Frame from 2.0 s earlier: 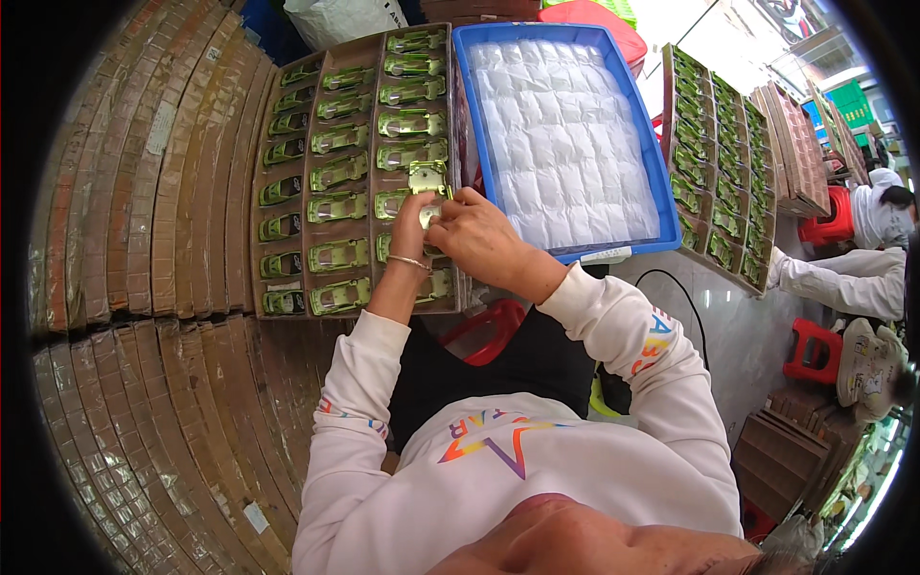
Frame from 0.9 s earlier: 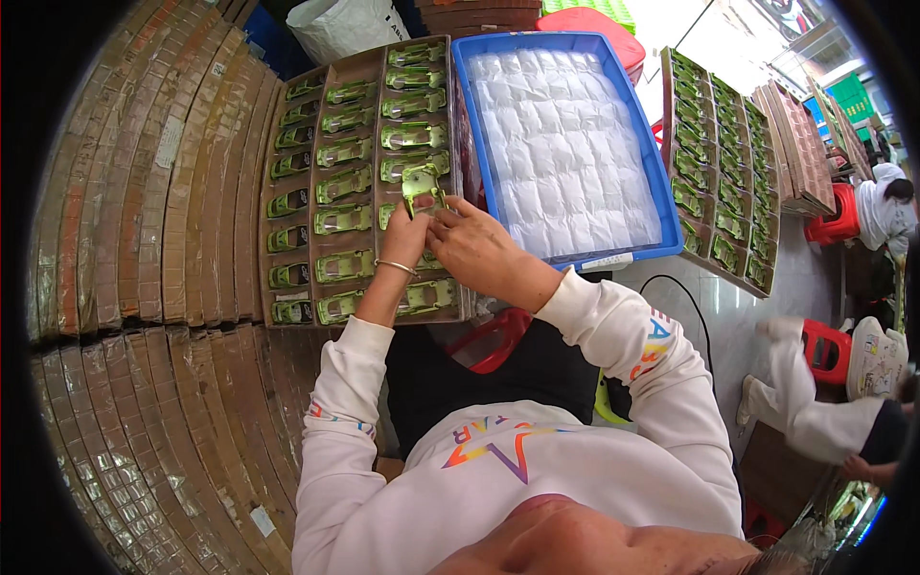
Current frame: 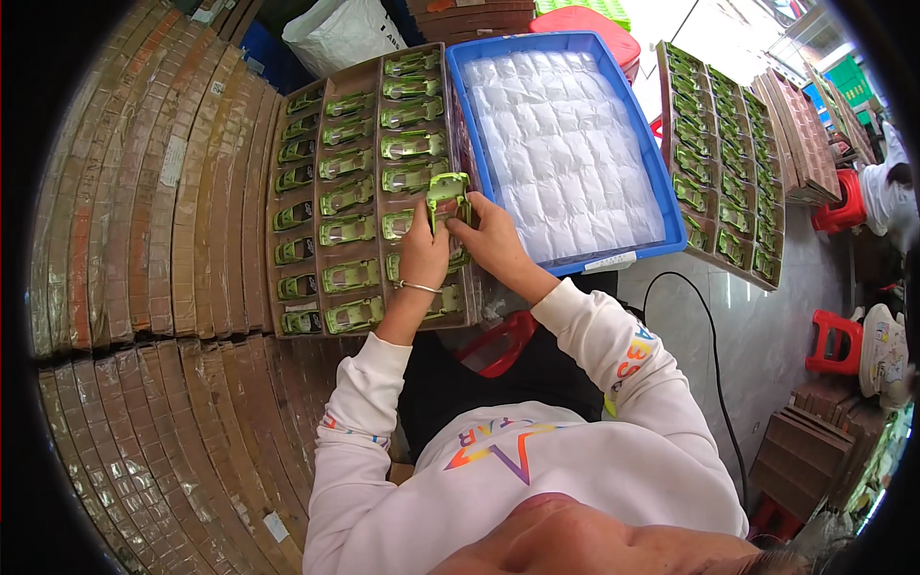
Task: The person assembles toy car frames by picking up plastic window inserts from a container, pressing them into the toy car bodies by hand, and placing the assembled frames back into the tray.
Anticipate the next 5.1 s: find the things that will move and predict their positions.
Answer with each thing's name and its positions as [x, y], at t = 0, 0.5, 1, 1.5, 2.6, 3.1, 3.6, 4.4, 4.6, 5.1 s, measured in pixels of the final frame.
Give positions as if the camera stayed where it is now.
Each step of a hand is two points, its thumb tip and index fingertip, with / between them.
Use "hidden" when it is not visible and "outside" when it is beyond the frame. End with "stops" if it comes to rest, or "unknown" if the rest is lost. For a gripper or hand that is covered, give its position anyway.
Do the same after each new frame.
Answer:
green toy car body: [448, 201] [445, 198] [443, 197] [448, 188] [346, 76] stops
green toy car body: [300, 322] [300, 322] [300, 322] [300, 322] hidden hidden hidden [298, 326] [303, 325] [294, 296]
clear plastic window insert: hidden hidden hidden hidden hidden hidden [511, 72] [509, 184] [509, 205] [490, 239]
left hand: [439, 223]/[432, 199] [442, 219]/[431, 198] [438, 213]/[430, 200] [443, 206]/[433, 192] [329, 88]/[317, 84] [343, 98]/[352, 90] [292, 156]/[297, 146] [302, 329]/[303, 310] [308, 325]/[309, 306] [282, 304]/[281, 297]
right hand: [450, 224]/[454, 210] [451, 218]/[455, 209] [448, 217]/[453, 205] [453, 208]/[458, 196] [555, 104]/[553, 96] [510, 78]/[514, 68] [505, 80]/[515, 69] [519, 173]/[516, 174] [515, 209]/[511, 208] [507, 257]/[505, 234]

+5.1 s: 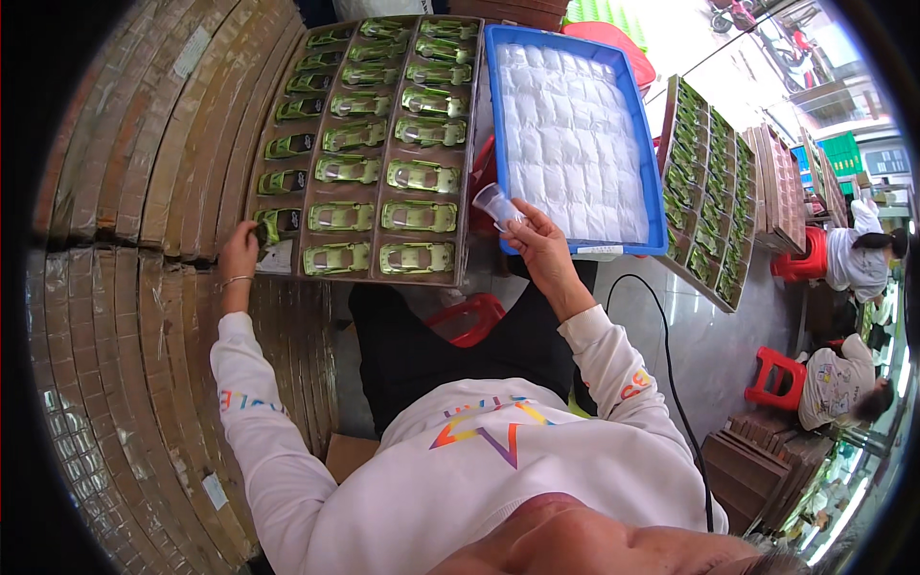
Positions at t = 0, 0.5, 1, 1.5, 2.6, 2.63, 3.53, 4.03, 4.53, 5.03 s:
green toy car body: [276, 226] [368, 224] [470, 231] [453, 230] [462, 223] [462, 223] [478, 218] [467, 196] [457, 200] [415, 219]
clear plastic window insert: [497, 206] [547, 186] [581, 178] [454, 236] [452, 232] [451, 233] [459, 227] [445, 215] [440, 213] [424, 225]
left hand: [255, 238]/[256, 230] [351, 222]/[366, 205] [406, 203]/[462, 211] [400, 198]/[453, 200] [411, 201]/[459, 202] [411, 201]/[460, 203] [428, 195]/[464, 204] [440, 196]/[451, 193] [434, 229]/[430, 200] [416, 242]/[409, 218]
right hand: [512, 225]/[511, 204] [556, 187]/[555, 184] [574, 180]/[579, 183] [479, 257]/[471, 245] [469, 264]/[459, 250] [469, 266]/[459, 252] [480, 264]/[471, 258] [482, 246]/[453, 234] [454, 231]/[456, 210] [428, 237]/[435, 217]

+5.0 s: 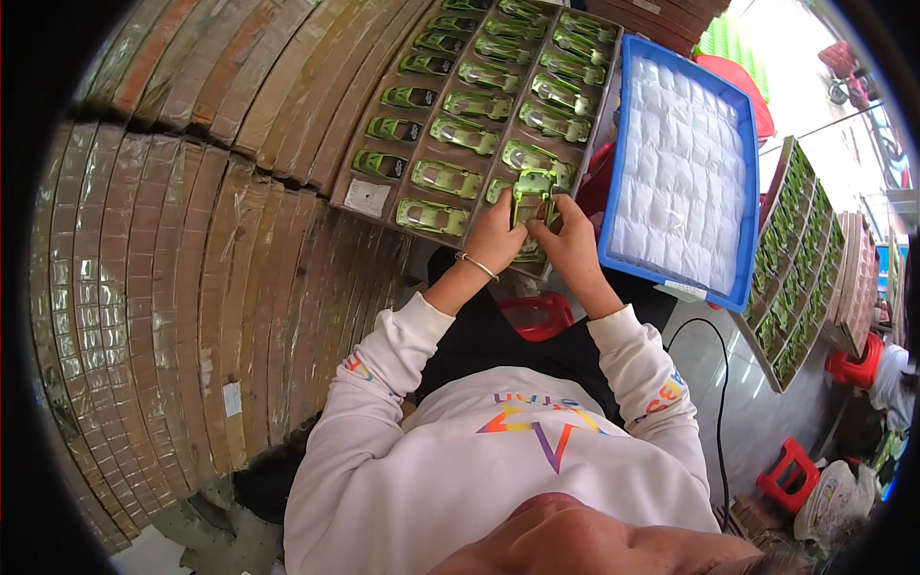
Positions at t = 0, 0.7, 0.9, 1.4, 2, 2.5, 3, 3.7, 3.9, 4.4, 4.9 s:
green toy car body: [533, 201] [377, 189] stops
green toy car body: [378, 164] [378, 164] [378, 164] [385, 165] [386, 149] [484, 166] [534, 214] [534, 217] [534, 216] [535, 215] [541, 209]
clear plastic window insert: hidden hidden hidden [683, 226] [681, 236] [615, 194] [551, 226] [539, 223] [541, 221] [539, 219] [545, 214]
left hand: [519, 224]/[518, 198] [349, 185]/[363, 174] [356, 187]/[365, 184] [368, 172]/[385, 153] [362, 162]/[370, 138] [465, 184]/[493, 147] [500, 175]/[551, 187] [495, 176]/[555, 193] [495, 177]/[555, 191] [497, 174]/[548, 186] [507, 169]/[561, 189]
right hand: [533, 223]/[544, 206] [650, 242]/[649, 229] [670, 230]/[674, 218] [676, 232]/[688, 216] [673, 241]/[682, 233] [638, 221]/[637, 211] [575, 256]/[571, 237] [557, 264]/[548, 245] [557, 265]/[549, 246] [548, 266]/[546, 252] [556, 266]/[548, 242]

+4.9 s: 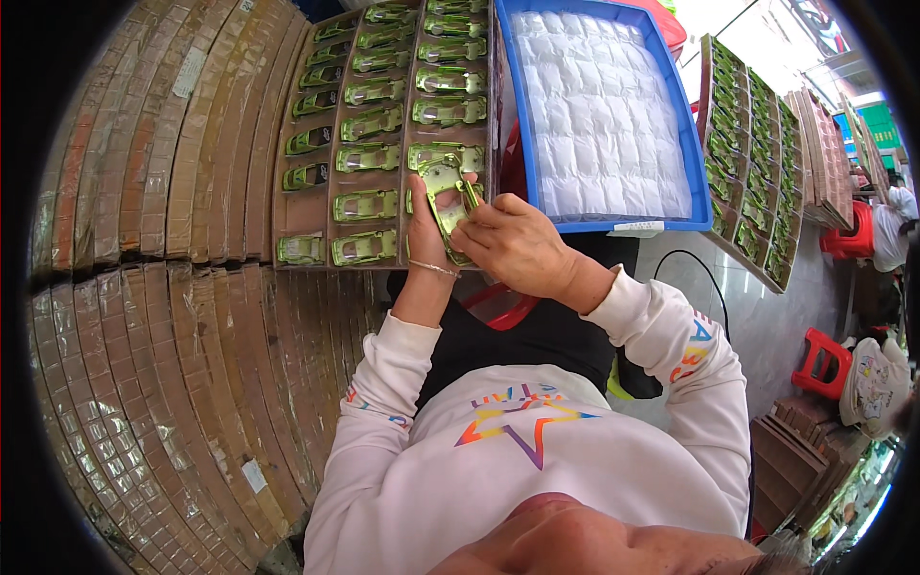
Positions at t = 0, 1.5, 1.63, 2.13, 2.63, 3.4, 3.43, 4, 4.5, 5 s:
green toy car body: [448, 208] [438, 173] [438, 171] [432, 172] [458, 181] [317, 196] [307, 206] [311, 214] [300, 213] [300, 213]
clear plastic window insert: [451, 213] [442, 186] [443, 184] [438, 185] [460, 189] hidden hidden hidden hidden hidden
left hand: [406, 181]/[468, 178] [440, 200]/[445, 179] [441, 198]/[446, 179] [440, 193]/[438, 164] [455, 211]/[450, 179] [306, 209]/[300, 196] [301, 210]/[295, 197] [293, 207]/[301, 198] [263, 156]/[252, 119] unknown
right hand: [482, 258]/[464, 239] [472, 236]/[463, 222] [473, 236]/[469, 225] [476, 209]/[469, 180] [468, 211]/[474, 186] [501, 230]/[498, 204] [505, 231]/[503, 207] [544, 230]/[539, 222] [783, 181]/[853, 151] unknown

